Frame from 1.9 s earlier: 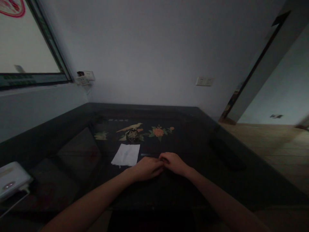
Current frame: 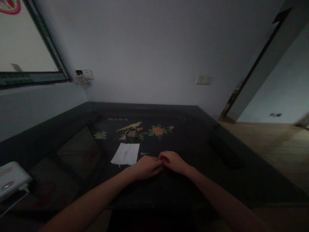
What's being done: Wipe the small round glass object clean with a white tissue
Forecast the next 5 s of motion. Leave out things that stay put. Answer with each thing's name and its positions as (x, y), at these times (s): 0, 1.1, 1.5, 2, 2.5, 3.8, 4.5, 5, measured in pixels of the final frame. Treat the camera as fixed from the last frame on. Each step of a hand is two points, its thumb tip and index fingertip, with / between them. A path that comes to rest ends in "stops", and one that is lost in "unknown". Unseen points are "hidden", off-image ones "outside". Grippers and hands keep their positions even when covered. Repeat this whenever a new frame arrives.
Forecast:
small round glass dish: (132, 134) (132, 134) (133, 134) (132, 134) (135, 135) (170, 138) (165, 140) (168, 140)
white tissue: (126, 154) (126, 154) (126, 154) (126, 154) (131, 155) (156, 157) (148, 137) (156, 136)
left hand: (160, 169)/(160, 169) (137, 139)/(136, 142) (129, 148)/(128, 147) (129, 150)/(128, 150) (132, 148)/(133, 147) (152, 152)/(150, 149) (143, 132)/(146, 133) (152, 136)/(154, 138)
right hand: (163, 162)/(159, 161) (153, 152)/(150, 149) (133, 141)/(137, 128) (130, 142)/(136, 129) (132, 141)/(136, 129) (164, 146)/(171, 133) (160, 149)/(167, 133) (161, 150)/(167, 131)

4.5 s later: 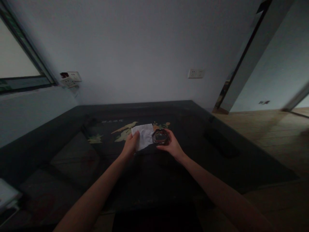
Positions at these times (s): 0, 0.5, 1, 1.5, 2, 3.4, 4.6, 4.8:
small round glass dish: (161, 137) (163, 137) (165, 139) (164, 139) (163, 139) (164, 139) stops
white tissue: (143, 136) (148, 135) (152, 141) (154, 146) (160, 149) (156, 145) (157, 147) (159, 151)
left hand: (138, 132)/(141, 132) (147, 135)/(150, 136) (151, 148)/(160, 141) (154, 152)/(161, 146) (159, 157)/(167, 146) (154, 149)/(161, 143) (156, 156)/(164, 150) (159, 159)/(166, 150)
right hand: (157, 147)/(163, 130) (158, 148)/(163, 128) (158, 151)/(161, 130) (163, 153)/(161, 130) (162, 153)/(160, 132) (163, 152)/(160, 131) (167, 155)/(160, 135) (167, 152)/(161, 133)

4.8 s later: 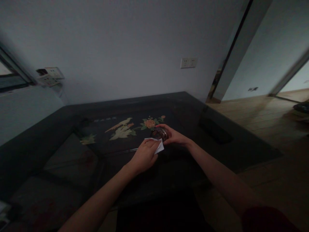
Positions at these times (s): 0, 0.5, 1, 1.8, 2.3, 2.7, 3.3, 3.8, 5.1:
right hand: (164, 146)/(157, 127) (162, 133)/(154, 127) (163, 126)/(156, 128) stops

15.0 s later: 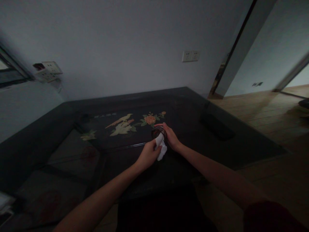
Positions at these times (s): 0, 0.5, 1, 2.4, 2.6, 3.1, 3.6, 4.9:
white tissue: (161, 146) (159, 138) (160, 145) (160, 139) (161, 141) (161, 145) (160, 140) (155, 136)
left hand: (161, 146)/(163, 146) (154, 145)/(161, 139) (160, 147)/(164, 143) (156, 147)/(163, 142) (157, 148)/(162, 144) (160, 147)/(164, 144) (154, 148)/(162, 142) (156, 142)/(160, 134)

